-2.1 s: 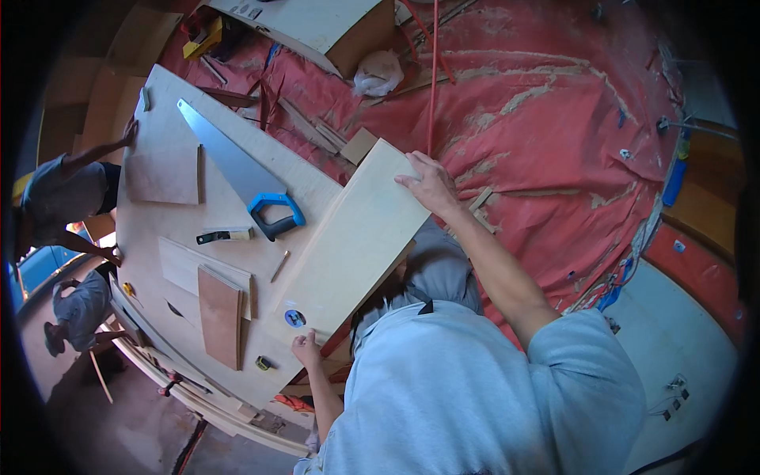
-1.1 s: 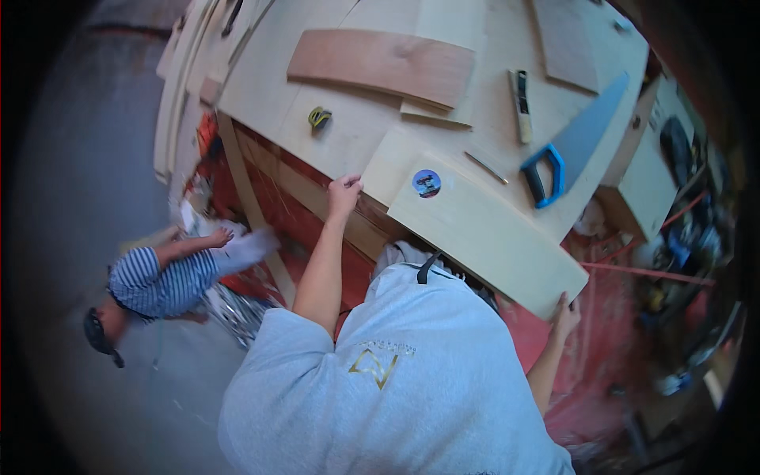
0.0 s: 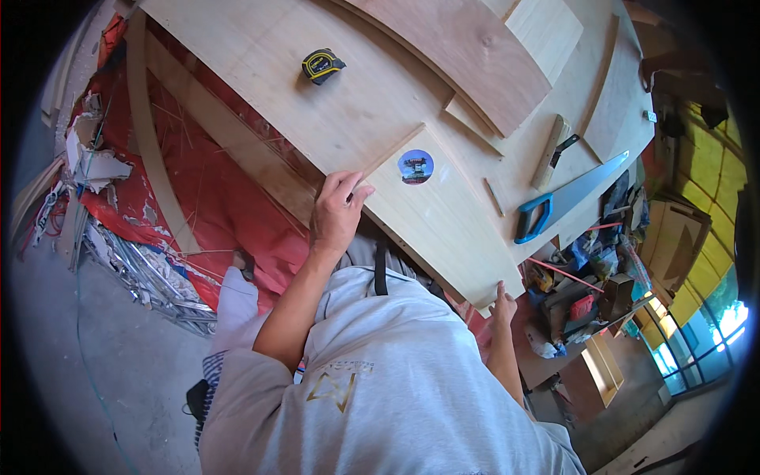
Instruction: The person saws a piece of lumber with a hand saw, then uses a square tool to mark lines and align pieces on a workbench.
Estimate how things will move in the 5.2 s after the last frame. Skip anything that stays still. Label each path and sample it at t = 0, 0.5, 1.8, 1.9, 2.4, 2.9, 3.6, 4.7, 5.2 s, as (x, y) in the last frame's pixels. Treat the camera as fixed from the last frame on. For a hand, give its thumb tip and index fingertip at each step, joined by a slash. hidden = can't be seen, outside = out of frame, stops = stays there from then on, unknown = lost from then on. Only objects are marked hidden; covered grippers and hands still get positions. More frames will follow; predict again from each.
pale plywood board with round blue sticker: (443, 222) (438, 215) (428, 217) (426, 217) (457, 226) (438, 237) (457, 252) (456, 245) (450, 242)
long plain pale plywood board: hidden hidden hidden hidden hidden (410, 242) (451, 261) (446, 252) (446, 252)
left hand: (370, 190)/(360, 175) (363, 203)/(351, 188) (362, 199)/(357, 186) (359, 199)/(353, 188) (390, 162)/(394, 134) (378, 140)/(400, 107) (355, 119)/(384, 93) (366, 129)/(366, 95) (371, 141)/(364, 124)
right hand: (499, 282)/(495, 296) (448, 161)/(460, 145) (434, 153)/(446, 143) (430, 153)/(441, 142) (473, 221)/(490, 209) (473, 312)/(469, 319) (512, 279)/(515, 273) (509, 281)/(511, 275) (507, 280)/(508, 274)

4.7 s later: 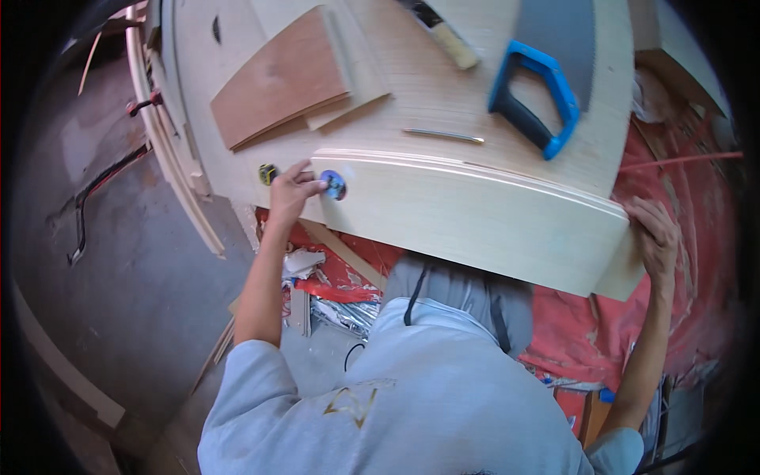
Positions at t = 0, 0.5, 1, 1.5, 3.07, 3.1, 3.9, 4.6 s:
pale plywood board with round blue sticker: (473, 218) (466, 219) (465, 220) (465, 212) (369, 223) (369, 223) (353, 220) (363, 218)
left hand: (322, 185)/(311, 163) (329, 190)/(324, 180) (325, 186)/(317, 176) (327, 177)/(328, 151) (364, 228)/(373, 230) (364, 227)/(372, 230) (347, 224)/(334, 210) (342, 179)/(330, 167)
right hand: (637, 220)/(632, 207) (640, 218)/(633, 206) (643, 221)/(634, 206) (644, 219)/(636, 204) (339, 151)/(345, 137) (339, 152)/(346, 137) (337, 155)/(343, 142) (337, 157)/(341, 148)

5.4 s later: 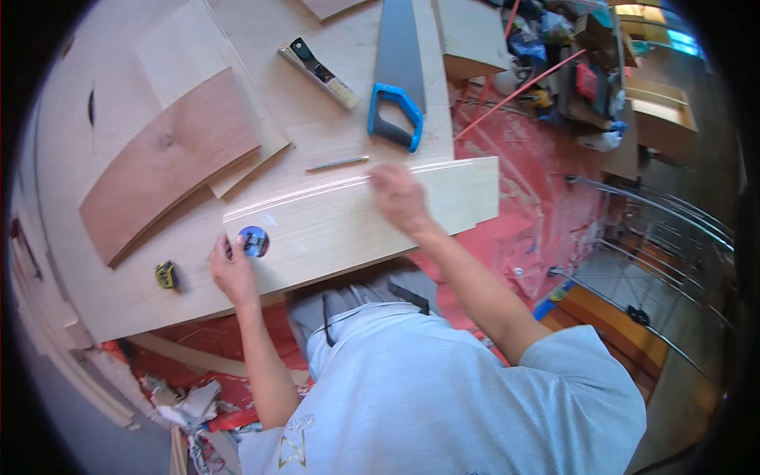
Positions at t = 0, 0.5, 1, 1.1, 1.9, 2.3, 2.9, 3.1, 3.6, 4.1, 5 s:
pale plywood board with round blue sticker: (350, 228) (349, 224) (373, 221) (373, 218) (372, 215) (373, 214) stops
pencil: (337, 163) (329, 164) (466, 189) (477, 190) (492, 192) (491, 191) (490, 197) (489, 197) (478, 194) (475, 176) (479, 243)
left hand: (237, 239)/(224, 235) (245, 231)/(222, 219) (391, 213)/(387, 185) (397, 211)/(393, 182) (394, 211)/(390, 182) stops
right hand: (372, 182)/(372, 177) (330, 166)/(328, 164) (455, 189)/(444, 181) (466, 190)/(454, 182) (482, 190)/(470, 187) (480, 191)/(472, 186) (480, 203)/(477, 202) (478, 203)/(475, 202) (470, 197)/(465, 198) (467, 179)/(461, 178) (471, 247)/(466, 248)

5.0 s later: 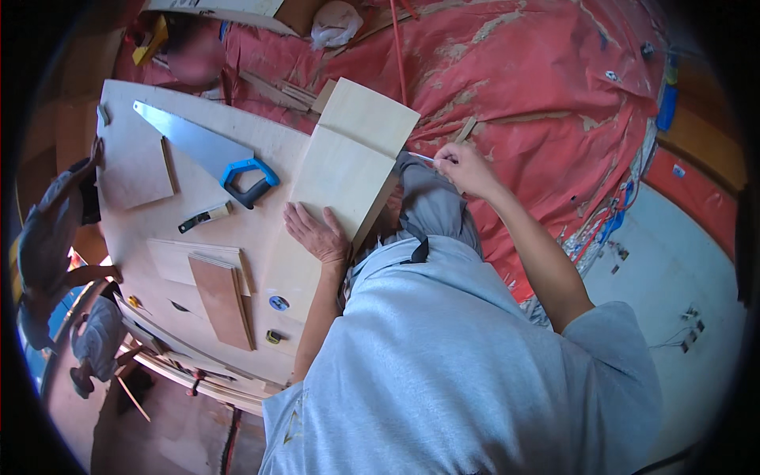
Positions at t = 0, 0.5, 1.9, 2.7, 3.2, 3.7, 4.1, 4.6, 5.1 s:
pale plywood board with round blue sticker: (321, 222) (320, 218) hidden (324, 209) (320, 215) (315, 220) (305, 225) (297, 260) (268, 300)
pencil: (432, 159) (405, 147) (359, 127) (345, 116) (386, 117) (426, 120) (339, 176) (342, 188) (261, 222)
left hand: (329, 209)/(298, 202) (347, 194)/(309, 176) unknown
right hand: (438, 162)/(438, 164) (409, 144)/(408, 143) (362, 124)/(367, 124) (349, 113)/(353, 113) (440, 164)/(444, 164) (412, 135)/(414, 132) (345, 175)/(350, 166) (342, 195)/(346, 183) (274, 229)/(272, 212)

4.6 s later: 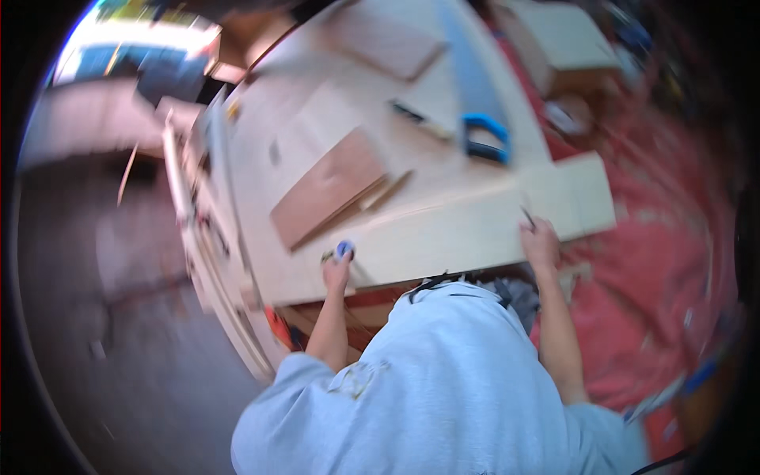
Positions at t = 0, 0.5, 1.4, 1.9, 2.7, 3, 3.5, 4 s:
pale plywood board with round blue sticker: (437, 235) (379, 238) (346, 200) (337, 195) stops
long plain pale plywood board: (481, 223) (481, 223) (481, 223) (481, 223) (487, 213) (496, 223) stops
pencil: (530, 221) (468, 179) (406, 155) (415, 171) stops
hand saw with blue handle: (475, 85) (475, 85) (475, 85) (474, 93) (584, 140) (622, 212) (609, 211) (604, 216)
left hand: (348, 252)/(339, 260) (318, 271)/(310, 279) (298, 244)/(289, 246) (325, 235)/(318, 231) (530, 184)/(527, 177) (553, 164)/(548, 162) stops
right hand: (523, 225)/(530, 222) (464, 195)/(475, 183) (404, 156)/(415, 149) (467, 153)/(468, 141) (594, 198)/(604, 202) (616, 269)/(619, 279) (610, 265)/(618, 278) (604, 272)/(612, 281)

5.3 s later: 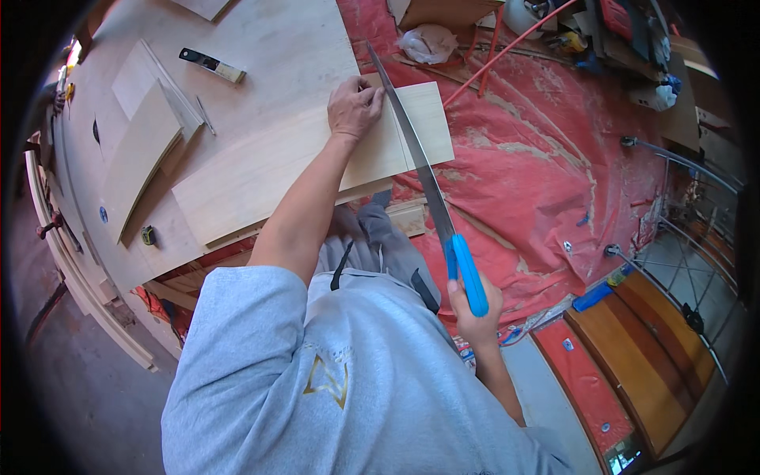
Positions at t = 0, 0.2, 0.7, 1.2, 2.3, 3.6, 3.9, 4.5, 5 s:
hand saw with blue handle: (435, 199) (405, 117) (397, 98) (438, 204) (404, 125) (390, 83) (430, 179) (431, 187) (418, 155)
left hand: (383, 91)/(374, 98) (389, 93)/(381, 98) (338, 130)/(313, 110) (340, 141)/(308, 115) (339, 143)/(307, 116) unknown
right hand: (447, 282)/(459, 290) (419, 179)/(428, 190) (407, 152)/(413, 169) (458, 307)/(465, 326) (427, 211)/(432, 225) (421, 168)/(430, 185) (459, 289)/(465, 303) (468, 317)/(473, 326) (451, 270)/(458, 280)

